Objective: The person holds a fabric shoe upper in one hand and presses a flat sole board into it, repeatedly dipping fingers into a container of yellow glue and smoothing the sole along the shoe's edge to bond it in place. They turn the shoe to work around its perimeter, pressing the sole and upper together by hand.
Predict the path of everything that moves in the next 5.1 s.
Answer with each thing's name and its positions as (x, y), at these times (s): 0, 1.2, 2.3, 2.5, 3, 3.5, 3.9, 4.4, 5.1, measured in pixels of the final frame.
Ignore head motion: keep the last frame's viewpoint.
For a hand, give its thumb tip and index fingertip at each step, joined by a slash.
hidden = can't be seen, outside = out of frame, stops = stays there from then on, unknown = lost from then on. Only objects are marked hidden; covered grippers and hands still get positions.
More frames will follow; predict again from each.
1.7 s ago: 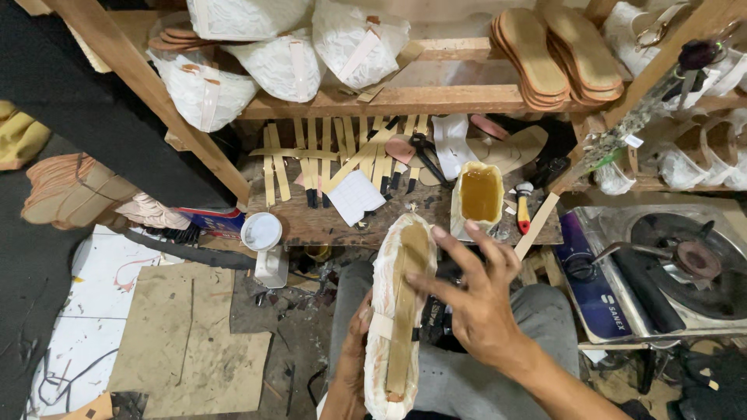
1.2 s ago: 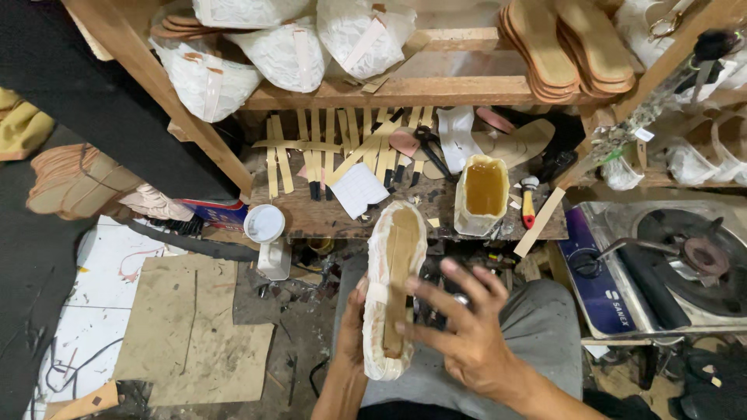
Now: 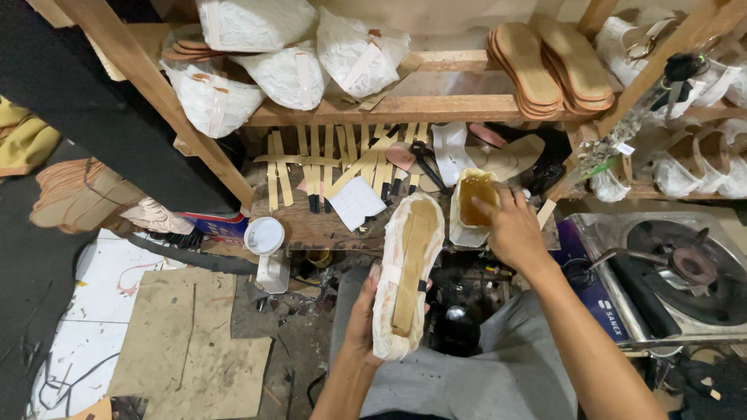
white lace shoe with tan sole board: (407, 276) (417, 284) (441, 242) (449, 235) (552, 7) outside outside outside outside
left hand: (369, 272)/(402, 260) (393, 279)/(406, 249) (387, 322)/(401, 245) (434, 291)/(414, 242) (539, 151)/(517, 114) outside outside outside (397, 326)/(367, 285)
right hand: (496, 223)/(471, 192) (446, 310)/(422, 285) (569, 220)/(521, 215) (589, 202)/(540, 193) (597, 226)/(606, 169) (548, 293)/(569, 255) (525, 296)/(541, 255) (530, 306)/(539, 264) (721, 244)/outside

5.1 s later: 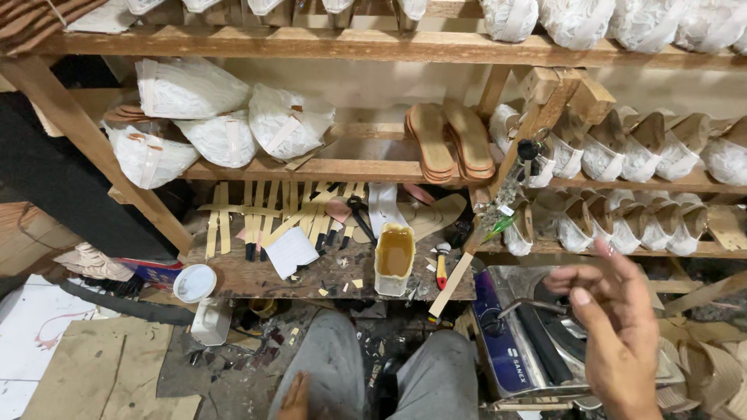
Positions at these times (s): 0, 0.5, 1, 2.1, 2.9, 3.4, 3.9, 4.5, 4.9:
white lace shoe with buckle strap: (510, 18) (510, 18) (557, 32) (340, 334) (349, 367) (326, 360) (324, 358) (323, 343) (325, 320)
left hand: (326, 378)/(300, 335) (328, 388)/(312, 358) (330, 371)/(331, 346) (280, 269)/(337, 251) (328, 345)/(371, 349) (293, 342)/(339, 336) (302, 381)/(305, 328) (313, 375)/(305, 334) (322, 360)/(307, 321)
right hand: (577, 293)/(599, 241) (489, 10)/outside (520, 30)/outside (331, 413)/(417, 376) (409, 283)/(419, 255) (393, 292)/(399, 256) (355, 407)/(363, 296) (418, 278)/(397, 261) (396, 308)/(380, 296)

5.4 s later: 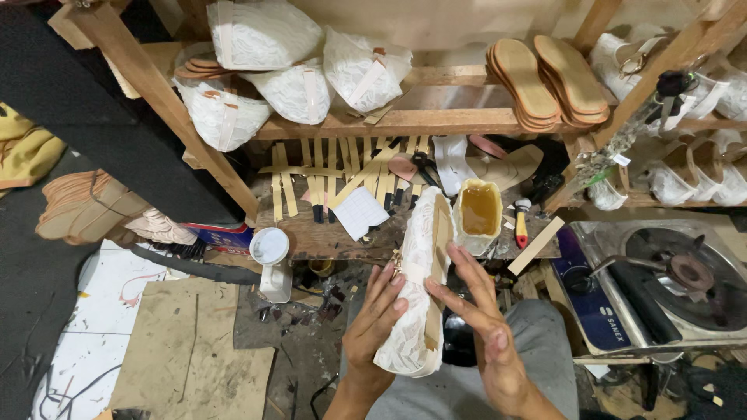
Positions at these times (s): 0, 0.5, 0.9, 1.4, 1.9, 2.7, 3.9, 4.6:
white lace shoe with buckle strap: (417, 283) (419, 288) (418, 289) (418, 289) (416, 288) (418, 288) (420, 294) (422, 299)
right hand: (492, 323)/(428, 279) (463, 318)/(435, 272) (466, 320)/(437, 282) (464, 328)/(434, 290) (459, 332)/(430, 297) (457, 344)/(431, 310) (460, 347)/(434, 315) (466, 323)/(439, 297)

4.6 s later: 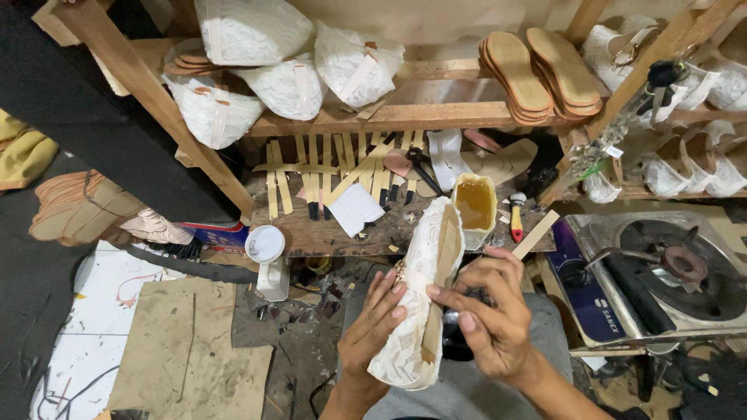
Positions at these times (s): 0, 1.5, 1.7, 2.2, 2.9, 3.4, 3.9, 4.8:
left hand: (421, 338)/(408, 308) (419, 329)/(404, 293) (418, 328)/(403, 295) (420, 330)/(405, 293) (419, 327)/(405, 288) (419, 326)/(405, 288) (418, 327)/(405, 289) (418, 329)/(405, 282)
right hand: (461, 317)/(435, 291) (467, 305)/(434, 272) (464, 302)/(432, 270) (461, 326)/(430, 290) (462, 342)/(428, 302) (464, 342)/(432, 301) (460, 342)/(429, 305) (453, 355)/(423, 318)

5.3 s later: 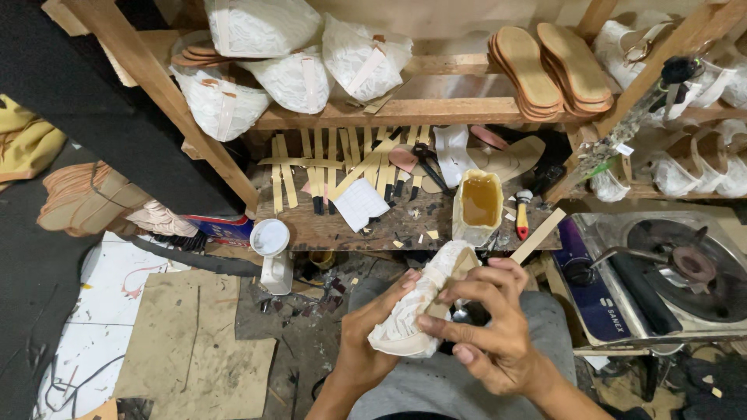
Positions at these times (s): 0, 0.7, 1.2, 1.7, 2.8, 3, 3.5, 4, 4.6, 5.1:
white lace shoe with buckle strap: (423, 302) (424, 318) (425, 324) (421, 333) (413, 327) (414, 328) (414, 327) (413, 325) (406, 328) (411, 332)
left hand: (416, 328)/(412, 280) (422, 349)/(419, 285) (432, 362)/(424, 292) (421, 366)/(420, 326) (384, 287)/(398, 268) (388, 286)/(397, 268) (389, 288)/(398, 270) (384, 287)/(396, 272) (373, 293)/(382, 278) (386, 294)/(397, 283)
right hand: (457, 348)/(425, 319) (452, 352)/(424, 318) (457, 346)/(425, 310) (450, 356)/(422, 324) (466, 289)/(441, 258) (449, 302)/(419, 260) (438, 300)/(419, 259) (436, 294)/(418, 268) (472, 217)/(486, 216) (461, 315)/(421, 265)

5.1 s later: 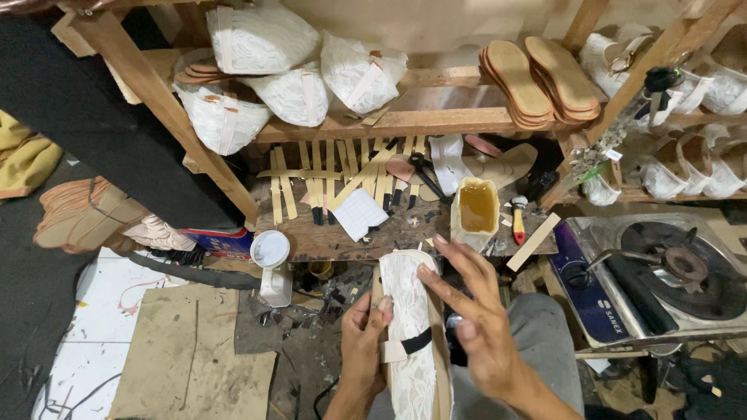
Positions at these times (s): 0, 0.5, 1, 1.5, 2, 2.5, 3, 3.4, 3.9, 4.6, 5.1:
white lace shoe with buckle strap: (413, 339) (414, 340) (413, 338) (414, 338) (416, 338) (415, 336) (416, 339) (416, 343) (417, 346) (412, 338) (387, 332)
left hand: (388, 302)/(398, 291) (385, 301)/(399, 292) (386, 301)/(400, 288) (389, 300)/(400, 290) (389, 300)/(407, 290) (388, 298)/(408, 290) (390, 300)/(407, 294) (392, 303)/(408, 294) (396, 307)/(409, 293) (385, 299)/(408, 284) (364, 303)/(394, 297)
right hand: (464, 320)/(422, 272) (461, 310)/(429, 266) (449, 323)/(425, 278) (445, 311)/(431, 273) (448, 317)/(432, 272) (444, 323)/(427, 287) (454, 317)/(427, 289) (454, 310)/(431, 281) (457, 311)/(435, 283) (459, 298)/(437, 279) (496, 235)/(472, 216)

